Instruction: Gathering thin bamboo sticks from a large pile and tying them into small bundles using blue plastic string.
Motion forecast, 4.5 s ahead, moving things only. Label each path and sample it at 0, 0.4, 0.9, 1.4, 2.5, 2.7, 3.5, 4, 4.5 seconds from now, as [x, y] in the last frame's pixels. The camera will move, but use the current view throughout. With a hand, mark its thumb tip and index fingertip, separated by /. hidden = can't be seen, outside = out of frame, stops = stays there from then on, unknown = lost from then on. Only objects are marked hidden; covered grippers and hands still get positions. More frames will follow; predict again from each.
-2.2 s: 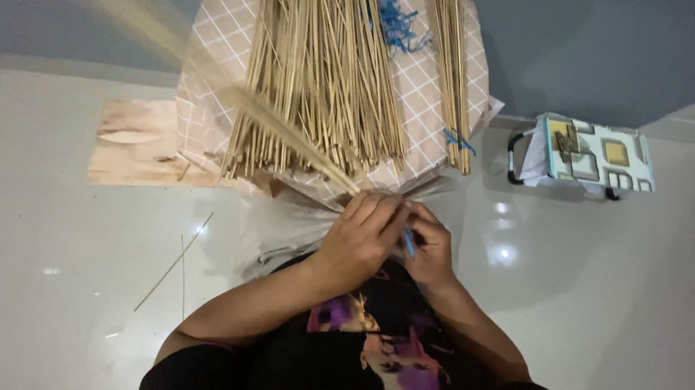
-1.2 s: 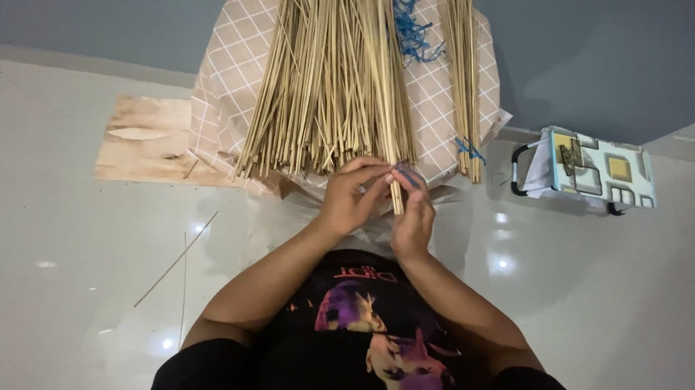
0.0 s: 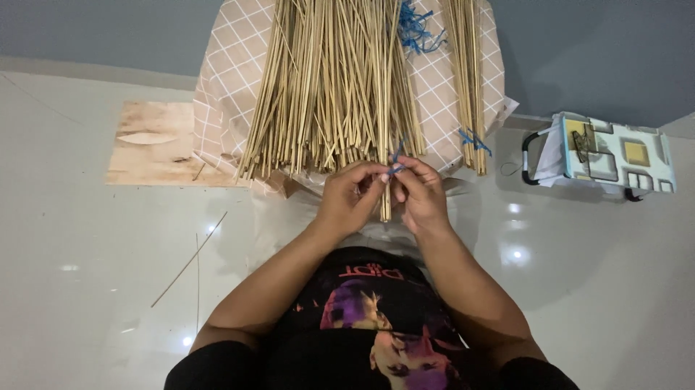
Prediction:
bundle of bamboo sticks: [384, 103] [383, 105] [390, 116] [393, 112] [392, 110] [396, 110] [394, 112] [406, 108] [412, 122]
blue plastic string: [395, 166] [389, 167] [388, 194] [397, 190] [398, 185] [400, 184] [402, 185] [418, 181] [438, 199]
left hand: [385, 177]/[390, 172] [382, 180]/[388, 173] [388, 188]/[370, 172] [383, 187]/[384, 181] [379, 189]/[372, 178] [381, 195]/[373, 184] [388, 194]/[386, 189] [367, 200]/[365, 198] [364, 201]/[358, 204]
right hand: [399, 168]/[397, 163] [393, 173]/[387, 166] [394, 190]/[395, 184] [401, 184]/[393, 179] [418, 183]/[415, 183] [419, 184]/[416, 183] [423, 178]/[422, 177] [446, 176]/[443, 175] [444, 206]/[462, 186]

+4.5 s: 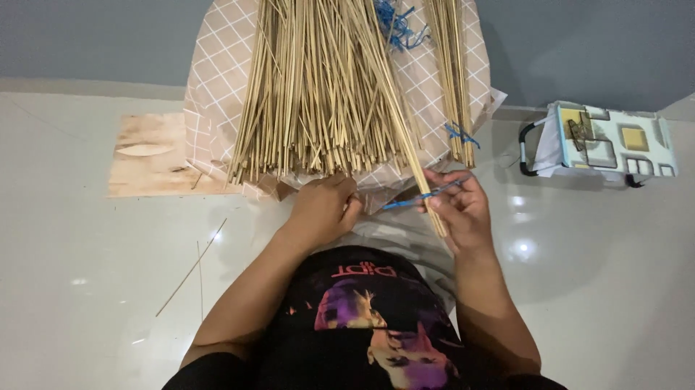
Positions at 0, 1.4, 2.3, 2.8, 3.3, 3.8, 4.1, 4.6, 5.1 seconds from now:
bundle of bamboo sticks: [397, 119] [446, 76] hidden hidden hidden hidden hidden hidden hidden
blue plastic string: [427, 195] [458, 139] hidden hidden hidden hidden hidden hidden hidden
bundle of bamboo sticks: hidden hidden hidden [386, 73] [391, 73] [398, 41] [405, 30] [408, 28] [391, 40]
left hand: [353, 201]/[347, 203] [358, 206]/[350, 207] [260, 140]/[258, 136] [246, 148]/[243, 146] [234, 146]/[236, 150] [230, 125]/[228, 131] [217, 108]/[218, 115] [241, 82]/[238, 84] [263, 51]/[273, 54]
right hand: [433, 201]/[450, 181] [468, 130]/[476, 111] [373, 123]/[377, 122] [385, 135]/[382, 130] [403, 137]/[400, 117] [412, 138]/[415, 116] [417, 140]/[421, 118] [414, 145]/[417, 123] [403, 156]/[405, 133]

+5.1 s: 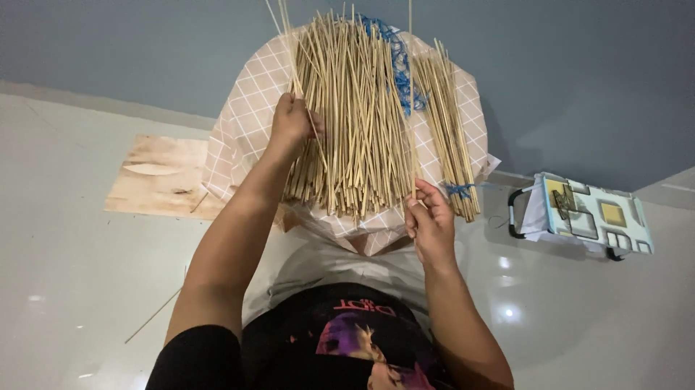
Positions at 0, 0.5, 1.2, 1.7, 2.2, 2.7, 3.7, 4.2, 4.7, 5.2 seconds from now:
bundle of bamboo sticks: [412, 103] [385, 128] [415, 117] [476, 125] [518, 148] [527, 107] [510, 112] [469, 117] [495, 124] [467, 119]
left hand: [298, 97]/[305, 100] [269, 107]/[282, 111] [334, 177]/[336, 189] [373, 236]/[375, 242] [382, 237]/[382, 231] [255, 176]/[249, 187] [230, 170]/[233, 175] [382, 205]/[383, 203] [363, 203]/[366, 205] [377, 216]/[381, 217]
right hand: [412, 200]/[416, 181] [378, 215]/[370, 202] [384, 222]/[372, 226] [404, 216]/[395, 221] [423, 205]/[405, 223] [470, 142]/[448, 153] [441, 165]/[427, 175] [384, 186]/[377, 181] [409, 183]/[399, 189] [391, 191]/[391, 193]

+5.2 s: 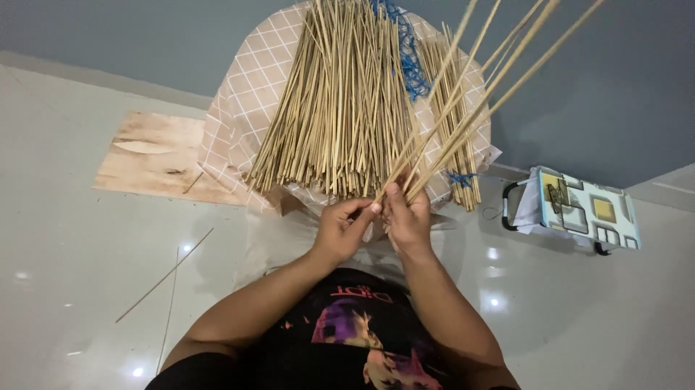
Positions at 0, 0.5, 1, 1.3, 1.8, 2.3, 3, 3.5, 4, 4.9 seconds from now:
bundle of bamboo sticks: [478, 108] [502, 101] [548, 126] [563, 93] [499, 85] [496, 98] [550, 107] [532, 137] [478, 92] [576, 103]
left hand: [379, 206]/[383, 207] [370, 207]/[372, 206] [375, 215]/[375, 200] [269, 137]/[263, 136] [263, 157]/[261, 158] [246, 151]/[245, 155] [313, 165]/[325, 174] [350, 190]/[360, 192] [363, 199]/[371, 196] [371, 221]/[373, 210]
right hand: [394, 181]/[393, 183] [414, 181]/[408, 177] [445, 168]/[434, 173] [506, 121]/[481, 148] [445, 139]/[431, 159] [445, 145]/[432, 161] [443, 146]/[425, 147] [404, 175]/[397, 176] [391, 179]/[384, 181] [492, 137]/[468, 162]

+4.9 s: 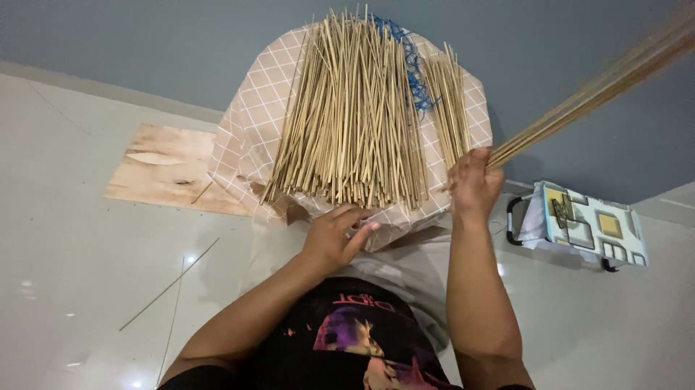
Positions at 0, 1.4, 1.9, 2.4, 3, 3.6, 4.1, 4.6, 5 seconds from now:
bundle of bamboo sticks: [570, 110] [255, 125] [239, 132] [279, 126] [274, 249] [301, 244] [338, 219] [340, 230] [343, 232]
blue plastic string: hidden hidden hidden hidden hidden [433, 112] [421, 172] [406, 199] [396, 221]
left hand: [371, 225]/[373, 215] [315, 150]/[330, 183] [337, 167]/[329, 201] [361, 204]/[379, 206] [362, 244]/[357, 236] [346, 210]/[338, 226] [382, 207]/[390, 204] [384, 216]/[385, 174] [385, 232]/[397, 179]
right hand: [490, 144]/[466, 169] [361, 224]/[366, 225] [357, 223]/[365, 234] [371, 238]/[367, 256] [395, 230]/[401, 233] [438, 118]/[437, 117] [429, 148]/[417, 141] [416, 186]/[403, 188] [396, 205]/[396, 217]

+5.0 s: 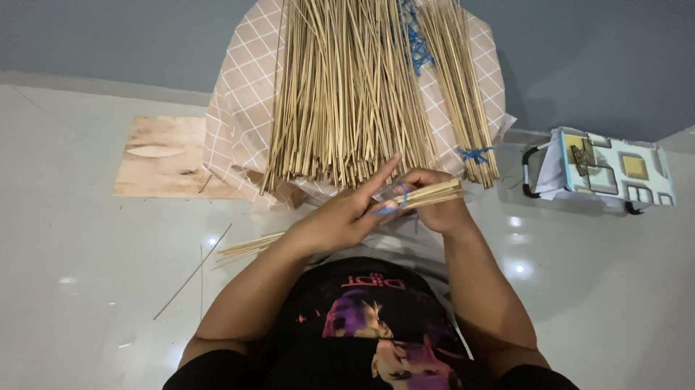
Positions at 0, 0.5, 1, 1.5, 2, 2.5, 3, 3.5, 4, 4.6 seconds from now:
bundle of bamboo sticks: [342, 219] [339, 211] [342, 236] [308, 230] [301, 232] [275, 151] [394, 73] [396, 96] [370, 121] [373, 129]
blue plastic string: [400, 200] [387, 193] [429, 238] [400, 223] [383, 207] [411, 242] [424, 205] [412, 187] [395, 179] [391, 182]
left hand: [387, 215]/[395, 156] [378, 198]/[396, 177] [418, 247]/[428, 235] [391, 224]/[395, 215] [374, 214]/[381, 196] [405, 226]/[405, 222] [421, 213]/[434, 206] [404, 196]/[411, 175] [387, 182]/[391, 178] [391, 184]/[391, 177]
right hand: [399, 182]/[400, 195] [407, 217]/[400, 209] [441, 204]/[441, 200] [428, 237]/[417, 232] [390, 231]/[384, 228] [409, 237]/[408, 240] [421, 211]/[416, 214] [409, 197]/[405, 191] [397, 184]/[396, 176] [397, 184]/[395, 176]

